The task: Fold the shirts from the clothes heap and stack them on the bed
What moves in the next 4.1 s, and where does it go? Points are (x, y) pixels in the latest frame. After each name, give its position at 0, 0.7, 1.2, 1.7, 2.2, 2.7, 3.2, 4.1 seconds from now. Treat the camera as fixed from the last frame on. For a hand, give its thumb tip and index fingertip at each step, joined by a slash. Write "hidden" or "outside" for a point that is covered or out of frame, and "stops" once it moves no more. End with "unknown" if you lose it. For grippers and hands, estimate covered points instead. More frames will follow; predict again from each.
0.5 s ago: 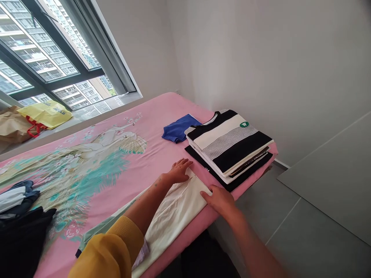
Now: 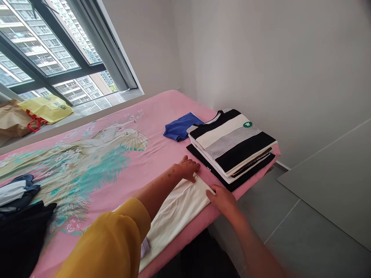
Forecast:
cream shirt with dark collar: (165, 214) (132, 244) (115, 264) (100, 277) (107, 267) (107, 269) (113, 265) (111, 268)
left hand: (195, 182)/(198, 171) (155, 186)/(161, 190) (77, 268)/(90, 261) outside/(72, 275) (89, 236)/(95, 229) outside outside outside
right hand: (209, 190)/(213, 197) (167, 215)/(169, 212) outside outside (127, 269)/(128, 258) (153, 272)/(149, 247) (153, 261)/(147, 243) (159, 261)/(149, 246)

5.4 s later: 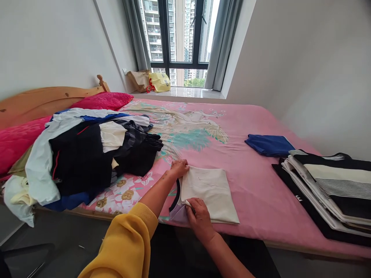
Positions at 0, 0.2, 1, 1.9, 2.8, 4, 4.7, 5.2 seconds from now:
cream shirt with dark collar: (206, 195) (207, 194) (206, 196) (205, 194) (226, 187) (207, 226) (233, 272) outside
left hand: (189, 167)/(188, 167) (188, 166)/(188, 166) (182, 171)/(183, 168) (229, 188)/(228, 176) (212, 157)/(224, 157) (185, 236)/(187, 225) (204, 275)/(207, 248) (352, 213)/(315, 186)
right hand: (189, 206)/(185, 203) (193, 204)/(188, 197) (198, 211)/(192, 208) (236, 210)/(235, 199) (230, 171)/(220, 160) (231, 261)/(219, 250) outside/(253, 267) outside

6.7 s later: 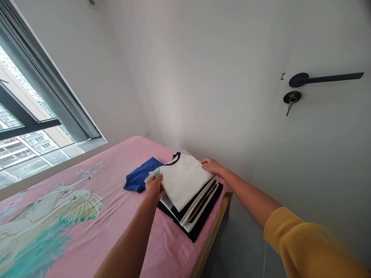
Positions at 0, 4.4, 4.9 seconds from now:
cream shirt with dark collar: (183, 178) (184, 217) (184, 217)

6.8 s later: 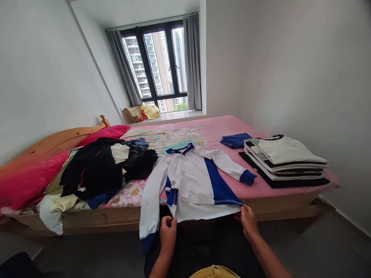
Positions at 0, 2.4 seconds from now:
white and blue long-sleeved shirt: (196, 184) (195, 191)
right hand: (240, 204)/(240, 204) (248, 193)/(247, 198)

